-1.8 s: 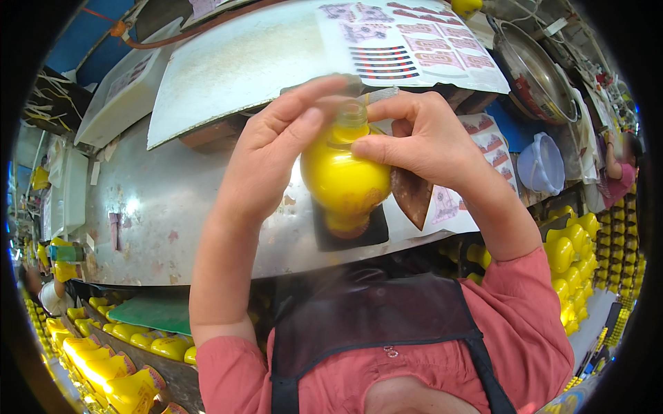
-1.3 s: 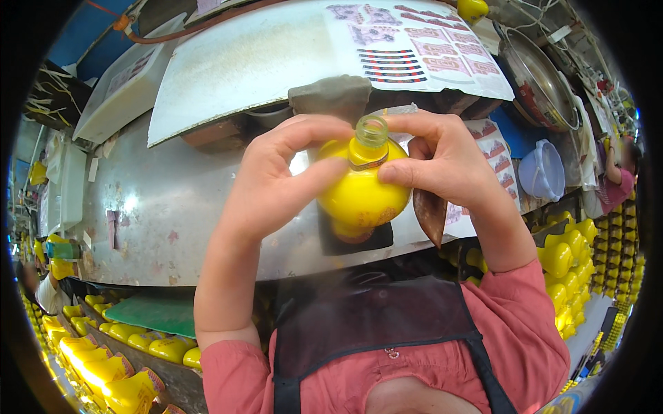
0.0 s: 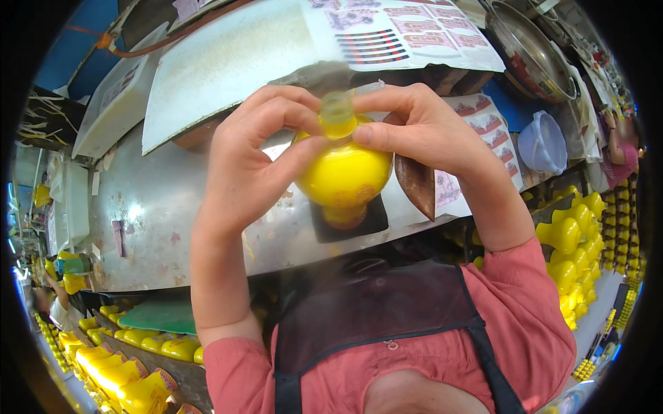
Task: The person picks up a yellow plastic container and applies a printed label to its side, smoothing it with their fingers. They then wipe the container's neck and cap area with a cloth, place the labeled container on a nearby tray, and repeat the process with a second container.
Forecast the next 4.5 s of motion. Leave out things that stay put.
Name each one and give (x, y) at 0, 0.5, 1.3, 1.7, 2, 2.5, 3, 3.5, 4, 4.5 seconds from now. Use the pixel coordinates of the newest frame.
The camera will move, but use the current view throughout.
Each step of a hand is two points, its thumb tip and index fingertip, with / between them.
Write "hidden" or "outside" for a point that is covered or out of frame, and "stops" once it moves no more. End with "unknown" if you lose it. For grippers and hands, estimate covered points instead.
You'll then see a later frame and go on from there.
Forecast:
yellow vase-shaped bottle: (343, 168) (343, 168) (345, 168) (342, 166) (344, 162) (344, 161) (345, 159) (345, 155) stops
brown pointed scraper: (415, 183) (413, 187) (413, 187) (409, 184) (407, 194) (413, 192) (422, 182) (424, 171) (415, 169) (412, 167)
thin dark decal strip: (341, 142) (339, 146) (345, 144) (342, 140) (350, 131) (345, 129) (353, 128) (345, 122) (343, 121) (339, 121)
left hand: (316, 144)/(310, 128) (311, 157)/(308, 141) (321, 159)/(309, 139) (329, 140)/(312, 116) (329, 137)/(316, 104) (332, 131)/(321, 92) (333, 129)/(325, 92) (330, 124)/(327, 87) (335, 116)/(329, 86) (328, 115)/(327, 87)
right hand: (356, 134)/(338, 111) (359, 137)/(345, 119) (362, 134)/(348, 118) (357, 131)/(345, 115) (368, 134)/(377, 115) (377, 134)/(374, 117) (379, 122)/(388, 120) (371, 106)/(357, 96) (362, 118)/(355, 103) (359, 119)/(354, 106)

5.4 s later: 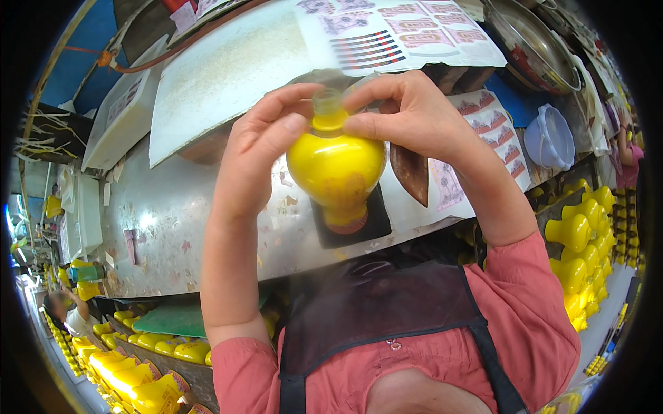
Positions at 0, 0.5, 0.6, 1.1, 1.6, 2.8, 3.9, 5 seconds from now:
yellow vase-shaped bottle: (337, 164) (339, 167) (339, 166) (340, 167) (342, 177) (337, 190) (342, 206) (338, 205)
brown pointed scraper: (409, 172) (411, 175) (410, 174) (413, 165) (397, 217) (397, 245) (404, 241) (406, 242)
thin dark decal strip: (328, 132) (335, 135) (336, 134) (342, 133) (343, 145) hidden hidden (342, 162)
left hand: (306, 129)/(314, 89) (323, 135)/(320, 96) (323, 134)/(320, 96) (324, 136)/(320, 99) (331, 145)/(324, 101) (348, 147)/(341, 111) (331, 187)/(315, 172) (322, 182)/(304, 172)
right hand: (352, 128)/(350, 114) (352, 129)/(349, 117) (352, 128)/(348, 115) (397, 78)/(379, 64) (375, 167)/(364, 151) (376, 189)/(360, 175) (361, 174)/(364, 164) (363, 178)/(352, 143)

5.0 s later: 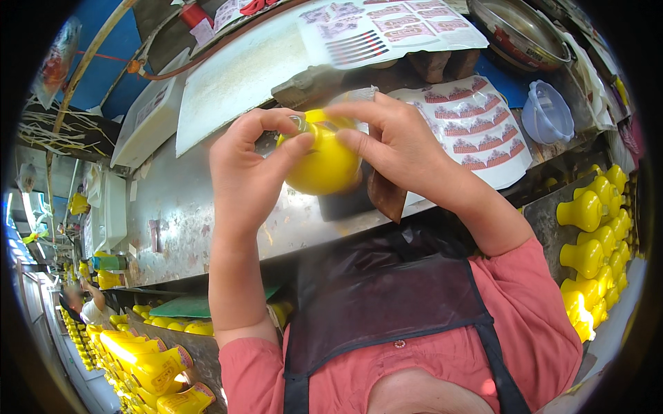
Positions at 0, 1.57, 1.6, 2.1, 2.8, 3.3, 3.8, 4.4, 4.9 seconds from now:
yellow vase-shaped bottle: (322, 160) (316, 161) (316, 161) (309, 159) (315, 148) (315, 135) stops
brown pointed scraper: (386, 195) (378, 191) (378, 191) (379, 180) (380, 165) (371, 142) (364, 131) (370, 131) (370, 140)
thin dark decal strip: (323, 125) (312, 150) (311, 150) (311, 141) (310, 129) (298, 106) stops
right hand: (341, 137)/(332, 113) (333, 134)/(332, 127) (332, 134)/(331, 128) (341, 159)/(322, 146) (337, 110)/(328, 98) (314, 99)/(313, 97) (300, 103)/(305, 98) (307, 102)/(307, 102) (316, 85)/(304, 84)

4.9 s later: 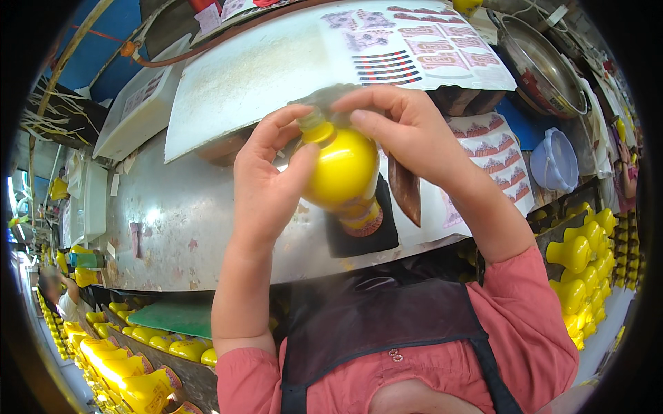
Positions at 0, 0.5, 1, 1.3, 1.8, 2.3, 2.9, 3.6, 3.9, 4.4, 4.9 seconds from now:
yellow vase-shaped bottle: (341, 169) (336, 187) (340, 185) (344, 192) (345, 184) stops
brown pointed scraper: (405, 190) (396, 235) (392, 239) (404, 226) (411, 193) (407, 193) (404, 194) (400, 200) stops
thin dark decal strip: (326, 140) (331, 166) (330, 164) (332, 170) (335, 155) (332, 156) (332, 151) (331, 151) (331, 152) (335, 151) hidden
left hand: (309, 151)/(309, 114) (320, 142)/(319, 135) (315, 150)/(314, 131) (321, 166)/(322, 138) (327, 161)/(318, 128) (325, 162)/(316, 129) (325, 158)/(313, 126) (323, 158)/(316, 122) (325, 157)/(318, 123) (326, 158)/(317, 126) (329, 148)/(313, 125)
right hand: (354, 116)/(336, 108) (368, 174)/(350, 163) (344, 179)/(359, 142) (350, 162)/(356, 138) (353, 142)/(346, 136) (352, 141)/(347, 133) (346, 143)/(344, 132) (346, 141)/(354, 130) (345, 144)/(355, 133) (347, 136)/(351, 128) (349, 137)/(349, 131)

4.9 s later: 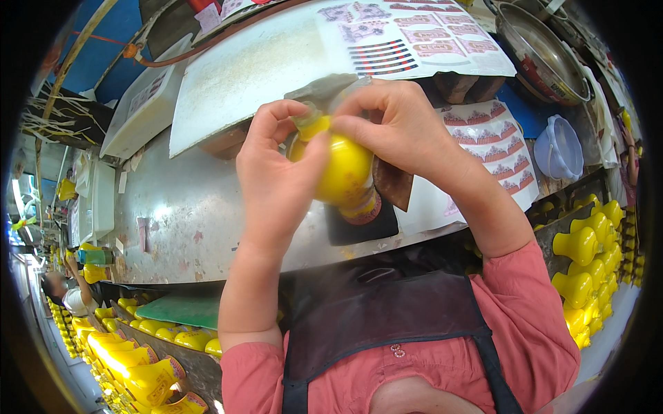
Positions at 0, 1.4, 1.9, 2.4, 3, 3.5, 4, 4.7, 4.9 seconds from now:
yellow vase-shaped bottle: (338, 169) (335, 167) (335, 167) (327, 170) (337, 175) (342, 191) (349, 181) (353, 185) (351, 188)
brown pointed scraper: (393, 184) (397, 178) (394, 178) (384, 207) (403, 220) (407, 245) stops
thin dark decal strip: hidden (319, 138) hidden hidden (322, 149) (334, 172) (339, 171) (345, 170) (347, 170)
left hand: (322, 135)/(306, 113) (306, 142)/(304, 103) (308, 138)/(306, 102) (305, 112)/(304, 107) (316, 128)/(309, 118) (330, 156)/(317, 142) (335, 162)/(324, 149) (338, 168)/(327, 154) (336, 160)/(325, 147)
right hand: (341, 123)/(342, 118) (332, 127)/(341, 115) (337, 127)/(345, 114) (342, 145)/(320, 133) (361, 157)/(342, 145) (372, 187)/(351, 175) (362, 214)/(344, 202) (369, 222)/(354, 216) (375, 193)/(362, 185)

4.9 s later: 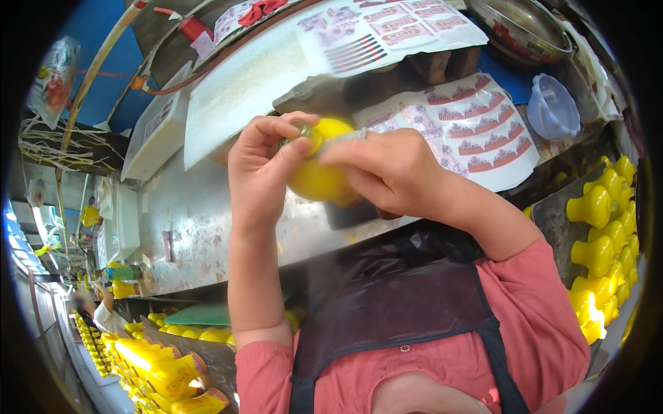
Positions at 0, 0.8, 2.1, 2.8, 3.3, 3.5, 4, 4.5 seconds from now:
brown pointed scraper: (387, 212) (388, 209) (385, 176) (386, 195) (391, 189) (389, 180) (365, 219) (400, 167)
left hand: (307, 145)/(296, 135) (315, 147)/(303, 138) (305, 153)/(293, 126) (300, 142)/(291, 129) (304, 153)/(285, 118) (303, 154)/(280, 119) (315, 162)/(298, 125) (336, 169)/(302, 124)
right hand: (347, 168)/(331, 161) (359, 162)/(339, 156) (319, 141)/(312, 128) (348, 147)/(325, 131) (349, 133)/(330, 122) (332, 125)/(313, 118) (353, 177)/(328, 170) (337, 105)/(329, 102)

